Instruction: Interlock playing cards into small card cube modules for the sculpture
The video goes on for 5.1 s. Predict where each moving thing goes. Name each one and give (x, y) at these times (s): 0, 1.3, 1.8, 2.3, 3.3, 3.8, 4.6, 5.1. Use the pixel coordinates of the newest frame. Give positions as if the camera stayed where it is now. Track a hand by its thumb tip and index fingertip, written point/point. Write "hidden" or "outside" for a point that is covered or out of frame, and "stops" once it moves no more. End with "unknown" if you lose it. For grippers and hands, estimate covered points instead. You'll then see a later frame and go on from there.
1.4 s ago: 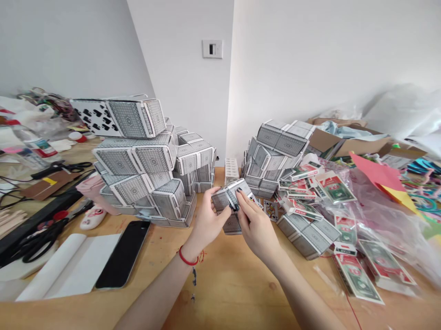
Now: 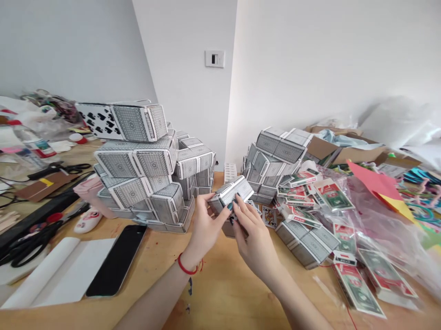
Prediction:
L-shaped playing-card cube module: (231, 197) (232, 201) (233, 202) (233, 202) (241, 213) (238, 233) (238, 236) (240, 237)
right hand: (237, 223)/(229, 204) (237, 207)/(235, 208) (241, 205)/(239, 211) (238, 206)/(238, 210) (241, 220)/(248, 199) (247, 211)/(245, 202) (245, 212)/(242, 207) (244, 212)/(242, 208)

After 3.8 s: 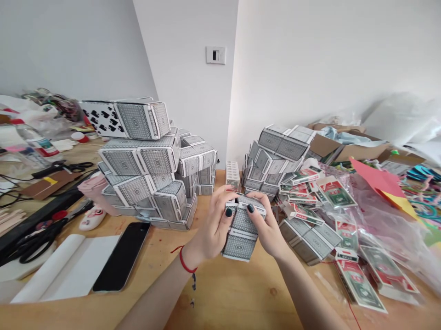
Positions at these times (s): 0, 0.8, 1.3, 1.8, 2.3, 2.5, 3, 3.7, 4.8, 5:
L-shaped playing-card cube module: (242, 229) (242, 232) (244, 234) (246, 237) (251, 240) (251, 242) (252, 243) (249, 242) (247, 228) (246, 228)
left hand: (231, 212)/(242, 199) (228, 211)/(234, 210) (230, 211)/(237, 208) (244, 229)/(241, 215) (237, 218)/(242, 213) (237, 223)/(241, 214) (241, 230)/(241, 216) (241, 224)/(242, 214) (238, 215)/(237, 194) (239, 217)/(239, 195)

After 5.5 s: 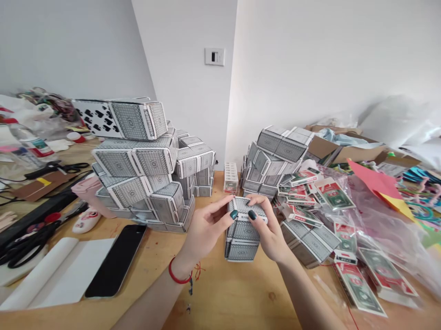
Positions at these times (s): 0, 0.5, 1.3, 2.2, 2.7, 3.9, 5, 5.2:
L-shaped playing-card cube module: (243, 230) (240, 230) (236, 219) (237, 232) (239, 216) (235, 215) (234, 204) (231, 210)
left hand: (236, 214)/(236, 196) (231, 214)/(233, 196) (224, 209)/(230, 192) (217, 203)/(236, 192) (211, 200)/(223, 188) (226, 203)/(224, 193) (212, 196)/(209, 183) (222, 215)/(210, 178)
right hand: (251, 213)/(249, 206) (249, 216)/(248, 210) (231, 234)/(235, 223) (245, 225)/(244, 213) (227, 248)/(239, 244) (249, 207)/(252, 198) (248, 215)/(243, 201) (244, 225)/(243, 205)

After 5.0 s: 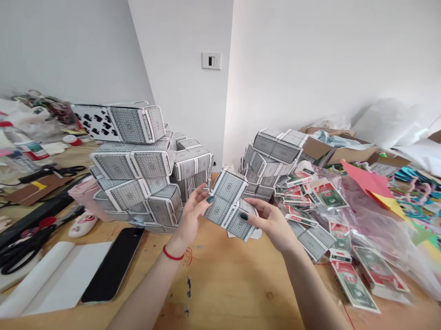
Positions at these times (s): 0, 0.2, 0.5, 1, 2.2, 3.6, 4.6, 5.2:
L-shaped playing-card cube module: (231, 205) (228, 211) (225, 221) (230, 223) (236, 218) (233, 228) (233, 232) (239, 235)
left hand: (210, 198)/(207, 185) (219, 216)/(207, 180) (219, 223)/(211, 184) (221, 238)/(223, 209) (228, 221)/(224, 206) (212, 206)/(217, 201) (212, 225)/(219, 217) (223, 245)/(225, 243)
right hand: (244, 216)/(240, 202) (241, 226)/(240, 206) (239, 236)/(235, 209) (240, 240)/(240, 203) (248, 220)/(253, 187) (251, 204)/(244, 209) (249, 224)/(243, 222) (244, 244)/(243, 228)

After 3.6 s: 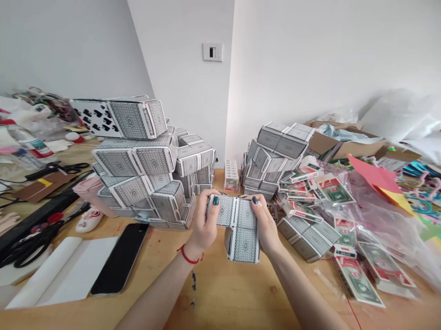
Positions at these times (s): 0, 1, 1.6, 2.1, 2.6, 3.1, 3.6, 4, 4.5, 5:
L-shaped playing-card cube module: (238, 225) (238, 228) (243, 231) (241, 258) (237, 257) (241, 248) (240, 249) (236, 258) (240, 263) (238, 271)
left hand: (216, 202)/(221, 197) (216, 221)/(223, 214) (228, 241)/(230, 239) (220, 249)/(221, 238) (232, 245)/(236, 230) (235, 242)/(237, 229) (230, 239)/(237, 224) (217, 241)/(220, 227) (219, 252)/(218, 237) (225, 245)/(229, 242)
right hand: (255, 201)/(248, 205) (254, 220)/(247, 218) (249, 239)/(247, 224) (257, 250)/(253, 240) (247, 241)/(246, 240) (243, 240)/(245, 244) (247, 238)/(243, 235) (258, 256)/(261, 240) (263, 242)/(265, 230) (251, 235)/(246, 228)

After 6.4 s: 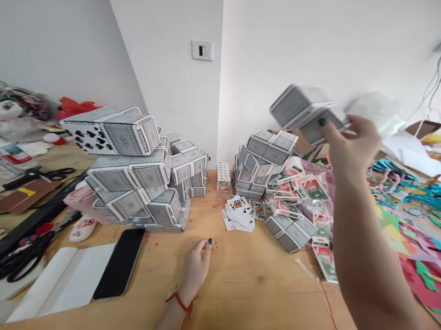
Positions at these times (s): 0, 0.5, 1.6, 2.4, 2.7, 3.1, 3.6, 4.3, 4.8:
L-shaped playing-card cube module: (308, 114) (290, 133) stops
jack of spades playing card: hidden hidden hidden (219, 217) (218, 213) (225, 214) (230, 222) stops
black number playing card: hidden hidden (234, 217) (232, 225) (240, 221) (238, 220) (238, 218) (224, 222) (225, 220)
left hand: (212, 244)/(215, 247) (212, 244)/(215, 249) (223, 224)/(218, 214) (214, 218)/(215, 214) (212, 215)/(211, 214) (219, 216)/(218, 220) (227, 222)/(227, 218) (224, 222)/(226, 212) (226, 220)/(228, 219)
right hand: (321, 132)/(341, 122) (304, 143)/(351, 118) (235, 226)/(226, 220) (233, 233)/(232, 220) (243, 228)/(244, 213) (235, 227)/(242, 212) (237, 223)/(239, 217) (240, 219)/(239, 221) (240, 218)/(238, 225)

